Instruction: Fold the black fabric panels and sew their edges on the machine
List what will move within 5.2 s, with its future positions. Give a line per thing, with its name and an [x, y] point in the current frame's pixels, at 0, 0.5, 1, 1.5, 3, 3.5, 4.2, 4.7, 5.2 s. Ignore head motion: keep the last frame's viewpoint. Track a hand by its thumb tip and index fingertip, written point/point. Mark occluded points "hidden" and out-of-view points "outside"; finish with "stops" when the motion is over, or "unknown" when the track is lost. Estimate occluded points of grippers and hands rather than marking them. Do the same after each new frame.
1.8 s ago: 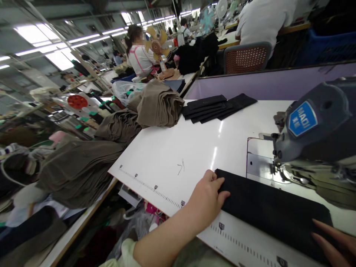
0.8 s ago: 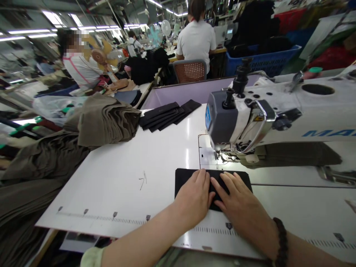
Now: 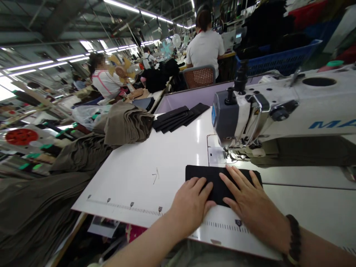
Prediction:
black folded fabric panel: [221, 185] [215, 159] [215, 154] [216, 153] [214, 149] [209, 140] [206, 136] [200, 169] [200, 167]
left hand: [209, 194]/[206, 176] [223, 169]/[221, 159] [228, 168]/[225, 152] [228, 167]/[224, 152] [228, 173]/[225, 172] [225, 162]/[223, 161] [225, 163]/[223, 160] [233, 185]/[229, 184] [228, 184]/[227, 183]
right hand: [226, 194]/[221, 175] [239, 181]/[230, 176] [236, 177]/[228, 166] [236, 176]/[229, 166] [236, 175]/[231, 171] [235, 170]/[229, 161] [236, 168]/[229, 161] [238, 183]/[241, 186] [237, 180]/[237, 183]

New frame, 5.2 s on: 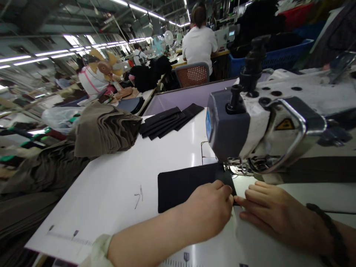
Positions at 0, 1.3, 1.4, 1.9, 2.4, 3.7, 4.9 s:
black folded fabric panel: [194, 186] [190, 159] [191, 159] [190, 158] [201, 183] [211, 165] [211, 162]
left hand: [230, 210]/[227, 207] [221, 175]/[223, 174] [221, 176]/[223, 174] [213, 171]/[216, 163] [174, 165]/[179, 144] [227, 191]/[225, 171] [228, 196]/[226, 193]
right hand: [242, 211]/[241, 209] [238, 190]/[230, 179] [238, 190]/[230, 178] [239, 188]/[231, 179] [239, 190]/[231, 181] [238, 199]/[230, 188] [241, 204]/[237, 201]

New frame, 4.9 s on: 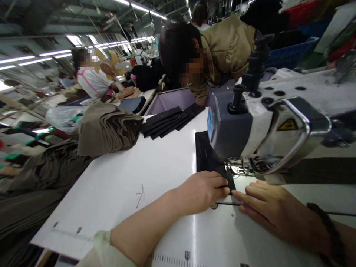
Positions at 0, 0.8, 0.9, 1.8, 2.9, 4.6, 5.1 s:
black folded fabric panel: [212, 162] [204, 147] [204, 146] [193, 184] [195, 177] [184, 141] [185, 143]
black fabric panel with olive reverse: [320, 170] [320, 170] [320, 170] [320, 170] [320, 170] [330, 170] outside
left hand: [229, 196]/[227, 194] [225, 181]/[224, 173] [224, 181]/[224, 172] [235, 199]/[224, 187] [226, 199]/[228, 191] [196, 165]/[204, 157] outside/[315, 246]
right hand: [241, 205]/[238, 201] [237, 190]/[230, 179] [237, 190]/[230, 179] [240, 188]/[230, 179] [240, 203]/[236, 199] [282, 161]/[281, 169] outside

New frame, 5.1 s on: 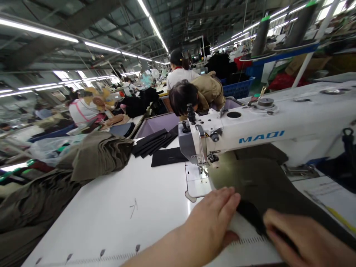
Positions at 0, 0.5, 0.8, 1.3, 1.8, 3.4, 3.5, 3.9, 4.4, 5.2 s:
black fabric panel with olive reverse: [264, 191] [209, 208] [204, 204] [199, 199] [197, 196] [196, 199] stops
left hand: [239, 234]/[238, 197] [180, 228]/[187, 229] [172, 210]/[177, 217] [171, 204]/[173, 189] [174, 201]/[177, 194] [174, 206]/[176, 196] [175, 207]/[177, 196] [176, 204]/[177, 195] [179, 197]/[182, 197] [202, 208]/[188, 184]
right hand: [267, 225]/[270, 237] outside/[245, 231] [228, 205]/[224, 191] [228, 207]/[223, 198] [225, 197]/[222, 193] unknown

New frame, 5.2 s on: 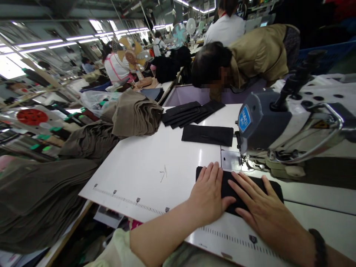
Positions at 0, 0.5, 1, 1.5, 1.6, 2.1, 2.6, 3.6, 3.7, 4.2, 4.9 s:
black fabric panel with olive reverse: [236, 191] [236, 192] [231, 168] [233, 163] [233, 162] [231, 167] [233, 169] [232, 159] [232, 159] [232, 158] [232, 156]
left hand: [238, 200]/[222, 170] [217, 195]/[212, 175] [236, 174]/[232, 156] [246, 182]/[237, 159] [245, 180]/[237, 158] [245, 191]/[235, 163] [244, 210]/[238, 168] [245, 185]/[240, 159] [245, 185]/[240, 159] [244, 185]/[240, 159] [244, 187]/[240, 185]
right hand: [236, 206]/[229, 184] [235, 204]/[230, 182] [256, 195]/[244, 185] [256, 189]/[247, 179] [255, 188]/[247, 177] [258, 194]/[250, 190] [262, 196]/[255, 195] [257, 183]/[248, 174] [256, 182]/[248, 173] [256, 181]/[248, 170] [257, 194]/[248, 188]

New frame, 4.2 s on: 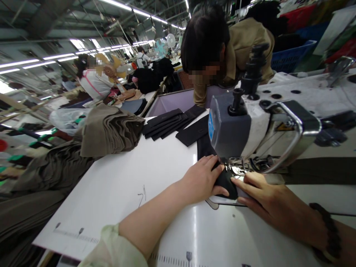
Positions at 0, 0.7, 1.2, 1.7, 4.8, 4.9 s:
black fabric panel with olive reverse: [215, 167] [214, 165] [211, 156] [206, 148] [198, 189] [199, 190]
left hand: [231, 197]/[225, 166] [230, 202]/[227, 198] [227, 187]/[225, 184] [224, 177]/[223, 173] [233, 206]/[229, 196] [232, 208]/[230, 200]
right hand: [242, 193]/[233, 179] [243, 210]/[236, 201] [239, 193]/[231, 183] [238, 190]/[230, 176] [249, 217]/[238, 205] [249, 218]/[237, 207]

